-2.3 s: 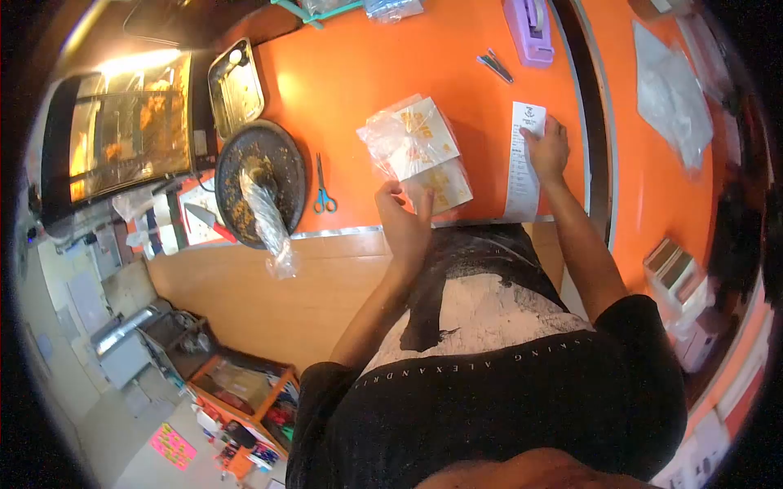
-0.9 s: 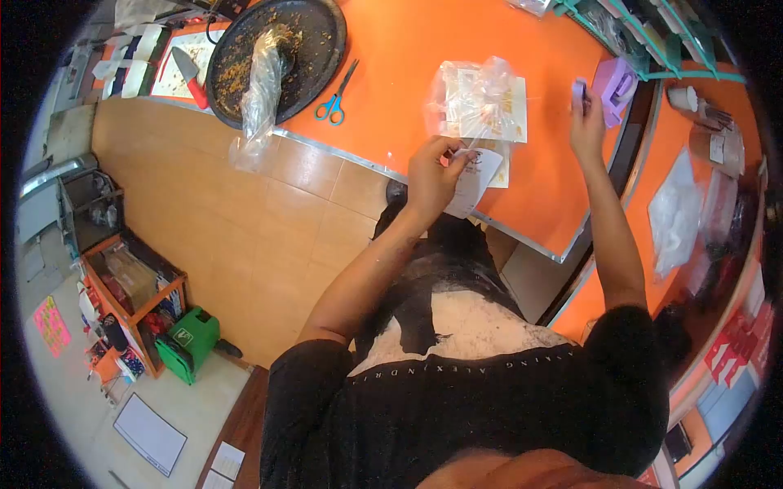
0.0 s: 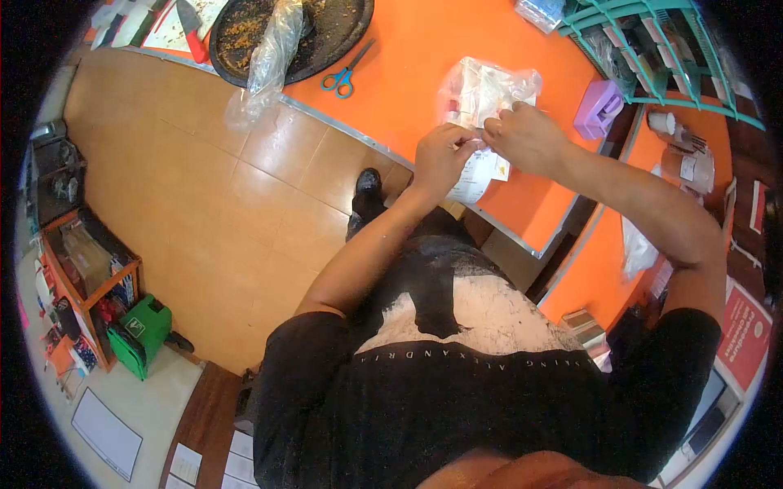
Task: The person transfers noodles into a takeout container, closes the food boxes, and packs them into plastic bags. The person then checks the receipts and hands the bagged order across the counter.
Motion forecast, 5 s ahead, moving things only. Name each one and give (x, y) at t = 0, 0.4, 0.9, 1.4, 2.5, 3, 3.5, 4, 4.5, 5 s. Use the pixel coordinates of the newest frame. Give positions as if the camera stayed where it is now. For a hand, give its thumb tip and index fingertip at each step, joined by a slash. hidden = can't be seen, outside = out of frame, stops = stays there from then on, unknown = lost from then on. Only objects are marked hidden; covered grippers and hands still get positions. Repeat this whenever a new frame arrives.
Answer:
clear plastic bag of food boxes: (487, 98) (489, 96) (492, 104) (490, 107) (651, 290) (626, 315) (612, 317) stops
long white receipt: (475, 174) (472, 177) (478, 170) (476, 168) (580, 251) (593, 291) (598, 296) (595, 288) stops
small purple stapler: (485, 132) (490, 140) (543, 170) (535, 178) stops
shorter white receipt: hidden hidden hidden hidden hidden hidden (558, 376) (558, 376) (558, 376) (545, 385)
left hand: (477, 145)/(473, 140) (478, 145)/(470, 142) (453, 173)/(448, 170) (455, 178)/(447, 177) (588, 250)/(589, 248) (585, 296)/(580, 290) (587, 298)/(580, 295) (577, 284)/(569, 282) (563, 348)/(572, 343) (556, 360)/(568, 352)
right hand: (496, 143)/(502, 139) (502, 152)/(513, 130) (544, 168)/(559, 171) (512, 99)/(515, 95) (667, 303)/(660, 299) (635, 333)/(635, 331) (570, 332)/(565, 325) (484, 332)/(487, 334) (541, 386)/(546, 404) (548, 390)/(548, 380)

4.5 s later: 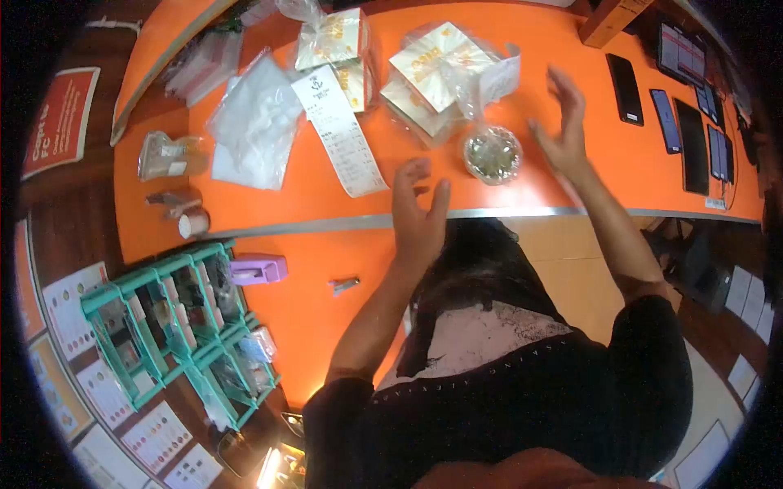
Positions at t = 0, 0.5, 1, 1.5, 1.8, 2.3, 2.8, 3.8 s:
clear plastic bag of food boxes: (333, 51) (333, 51) (333, 51) (333, 51) (333, 51) (333, 51) (333, 51) (349, 65)
long white receipt: (340, 132) (340, 132) (340, 132) (340, 132) (340, 132) (340, 132) (342, 130) (356, 134)
shorter white receipt: (498, 79) (527, 115) (512, 108) (521, 123) (516, 118) (514, 115) (499, 92) (486, 76)
left hand: (442, 179)/(425, 161) (468, 171)/(443, 161) (473, 89)/(448, 85) (468, 79)/(450, 87) (468, 78)/(448, 83) (461, 104)/(453, 103) (360, 169)/(321, 183) (365, 187)/(363, 188)
right hand: (533, 119)/(559, 76) (531, 107)/(516, 107) (544, 107)/(529, 109) (554, 132)/(536, 130) (553, 130)/(540, 130) (550, 126)/(550, 131) (549, 111)/(544, 108) (316, 42)/(313, 25)

